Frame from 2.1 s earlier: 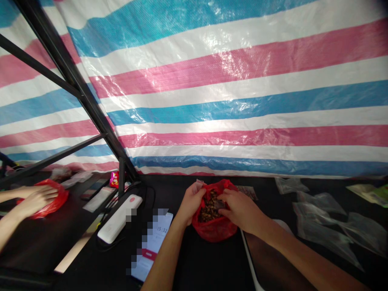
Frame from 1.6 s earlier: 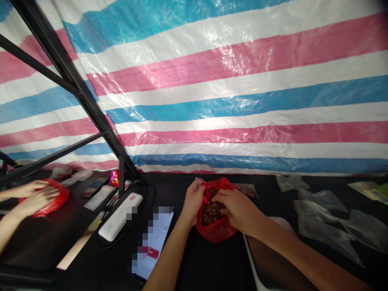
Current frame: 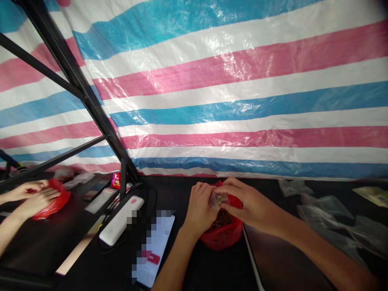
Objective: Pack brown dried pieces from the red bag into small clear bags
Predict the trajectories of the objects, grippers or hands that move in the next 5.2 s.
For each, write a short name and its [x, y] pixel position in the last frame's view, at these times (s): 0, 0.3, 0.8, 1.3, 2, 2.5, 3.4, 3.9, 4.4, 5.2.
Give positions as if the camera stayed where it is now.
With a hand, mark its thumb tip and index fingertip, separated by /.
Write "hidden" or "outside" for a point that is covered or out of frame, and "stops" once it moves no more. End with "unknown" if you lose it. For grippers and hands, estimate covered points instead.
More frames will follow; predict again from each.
red plastic bag of dried pieces: [222, 225] [222, 225] [222, 225] [222, 225] [222, 225] [222, 225] [219, 223] [220, 227] [216, 225] [224, 215]
small clear scoop cup: [219, 199] [217, 199] [217, 198] [225, 184] [230, 191] [218, 210] [225, 206] [222, 211] [221, 211] [224, 209]
small clear zip bag: [213, 201] [212, 201] [213, 202] [209, 196] [200, 189] [197, 192] [205, 197] [202, 194] [196, 191] [208, 200]
left hand: [219, 202]/[221, 193] [222, 201]/[222, 192] [225, 200]/[223, 194] [221, 193]/[218, 194] [202, 192]/[202, 194] [206, 188]/[203, 193] [213, 197]/[216, 196] [210, 196]/[212, 194] [205, 192]/[202, 196] [216, 210]/[211, 202]
right hand: [224, 204]/[213, 195] [225, 201]/[209, 194] [225, 199]/[208, 195] [233, 190]/[217, 181] [230, 198]/[220, 193] [230, 208]/[210, 201] [231, 207]/[222, 204] [229, 214]/[215, 209] [232, 214]/[216, 209] [236, 213]/[221, 207]

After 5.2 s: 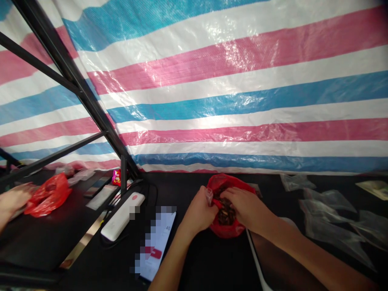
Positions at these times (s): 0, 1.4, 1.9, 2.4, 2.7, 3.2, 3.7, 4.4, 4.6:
small clear scoop cup: [225, 204] [224, 195] [223, 186] [231, 206] [228, 211] [222, 215] [228, 192] [222, 195] [220, 195]
small clear zip bag: [209, 196] [218, 198] [215, 194] [196, 198] [212, 227] [207, 233] [209, 207] [218, 207] [217, 206]
left hand: [217, 205]/[213, 198] [226, 199]/[223, 194] [226, 192]/[220, 194] [204, 195]/[200, 201] [221, 228]/[217, 226] [216, 223]/[208, 223] [213, 202]/[214, 208] [225, 202]/[222, 199] [224, 201]/[222, 200]
right hand: [237, 208]/[222, 202] [233, 198]/[215, 195] [232, 187]/[216, 180] [240, 207]/[225, 206] [239, 215]/[222, 214] [230, 215]/[220, 214] [237, 197]/[224, 191] [235, 203]/[211, 198] [237, 201]/[211, 196]

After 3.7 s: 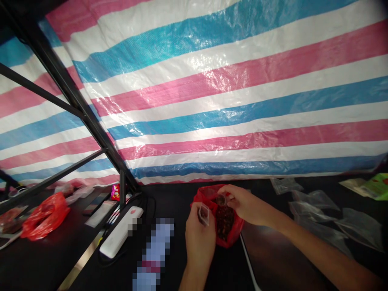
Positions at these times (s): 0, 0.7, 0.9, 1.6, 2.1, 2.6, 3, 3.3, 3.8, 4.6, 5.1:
red plastic bag of dried pieces: [221, 215] [221, 215] [221, 215] [221, 215] [221, 215] [221, 215] [212, 208] stops
small clear scoop cup: [221, 200] [215, 204] [213, 203] [215, 196] [220, 198] [227, 215] [223, 213] [221, 211] [219, 199] [210, 203] [215, 202]
small clear zip bag: [204, 215] [212, 215] [210, 214] [208, 213] [203, 210] [209, 218] [208, 216] [196, 212] [186, 209] [206, 214] [202, 212]
left hand: [207, 211]/[208, 216] [219, 209]/[216, 207] [217, 209]/[216, 208] [218, 210]/[209, 201] [212, 203]/[207, 203] [211, 214]/[210, 214] [217, 219]/[212, 213] [208, 211]/[199, 208] [195, 205]/[190, 205] [211, 209]/[206, 200] [208, 206]/[201, 198]
right hand: [230, 204]/[218, 198] [226, 209]/[204, 206] [227, 207]/[203, 204] [220, 196]/[207, 191] [224, 202]/[212, 193] [232, 220]/[223, 219] [228, 227]/[219, 227] [228, 215]/[221, 216] [224, 200]/[214, 196] [224, 209]/[202, 205] [220, 204]/[207, 194]

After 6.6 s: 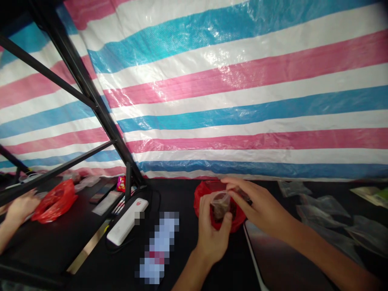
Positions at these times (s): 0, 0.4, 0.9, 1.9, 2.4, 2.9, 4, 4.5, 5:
small clear zip bag: [221, 206] [279, 235] [280, 245] [280, 245] [279, 244] [259, 219] [251, 216] [254, 219] [253, 220]
left hand: [225, 210]/[221, 195] [231, 224]/[241, 225] [230, 221]/[238, 225] [231, 224]/[239, 228] [233, 225]/[241, 232] [249, 206]/[252, 212] [240, 206]/[244, 214] [244, 208]/[248, 216] [244, 207]/[248, 213]
right hand: [231, 192]/[221, 184] [258, 201]/[250, 191] [263, 197]/[256, 190] [259, 219]/[252, 214] [259, 223]/[256, 225] [262, 202]/[256, 199] [257, 203]/[254, 192] [256, 204]/[255, 193] [254, 206]/[252, 194]

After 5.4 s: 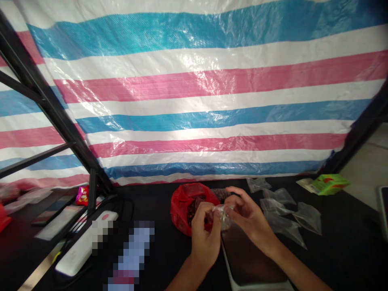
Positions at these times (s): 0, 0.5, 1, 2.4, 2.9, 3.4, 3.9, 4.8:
small clear zip bag: [223, 217] [223, 217] [224, 219] [224, 222] [237, 197] [230, 194] stops
small clear zip bag: [258, 184] [258, 184] [258, 184] [258, 184] [258, 184] [258, 184] [258, 184] [246, 192]
left hand: [217, 210]/[220, 213] [214, 208]/[218, 210] [216, 208]/[219, 211] [220, 216]/[220, 224] [208, 213]/[216, 219] [215, 223]/[222, 228] [218, 226]/[225, 231] [219, 226]/[225, 233]
right hand: [226, 206]/[226, 191] [224, 206]/[224, 192] [226, 206]/[226, 193] [222, 215]/[220, 200] [243, 188]/[245, 184] [240, 197]/[233, 197] [251, 195]/[250, 191] [252, 195]/[246, 195]

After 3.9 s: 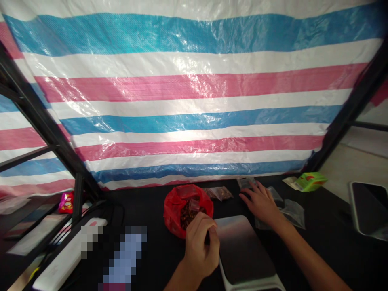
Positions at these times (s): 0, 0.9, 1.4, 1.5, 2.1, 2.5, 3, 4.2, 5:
red plastic bag of dried pieces: [188, 209] [188, 209] [188, 209] [188, 209] [188, 209] [188, 209] [180, 214] [185, 218] [188, 219]
small clear scoop cup: [194, 206] [194, 206] [194, 206] [194, 206] [193, 205] [192, 205] [191, 211] [195, 214] [193, 220]
small clear zip bag: [246, 184] [240, 192] [218, 199] [213, 199] [190, 213] [167, 199] [154, 196] [162, 201] [164, 200]
left hand: [212, 228]/[219, 232] [213, 228]/[219, 234] [215, 211]/[213, 209] [210, 205]/[207, 209] [198, 195]/[202, 202] [173, 198]/[172, 197] [163, 196]/[163, 196] [178, 202]/[175, 203] [182, 200]/[182, 202]
right hand: [243, 195]/[242, 191] [244, 195]/[238, 195] [226, 200]/[224, 194] [223, 204]/[222, 198] [217, 212]/[216, 212] [197, 207]/[191, 202] [195, 214]/[190, 214] [203, 217]/[191, 215] [195, 222]/[189, 218]

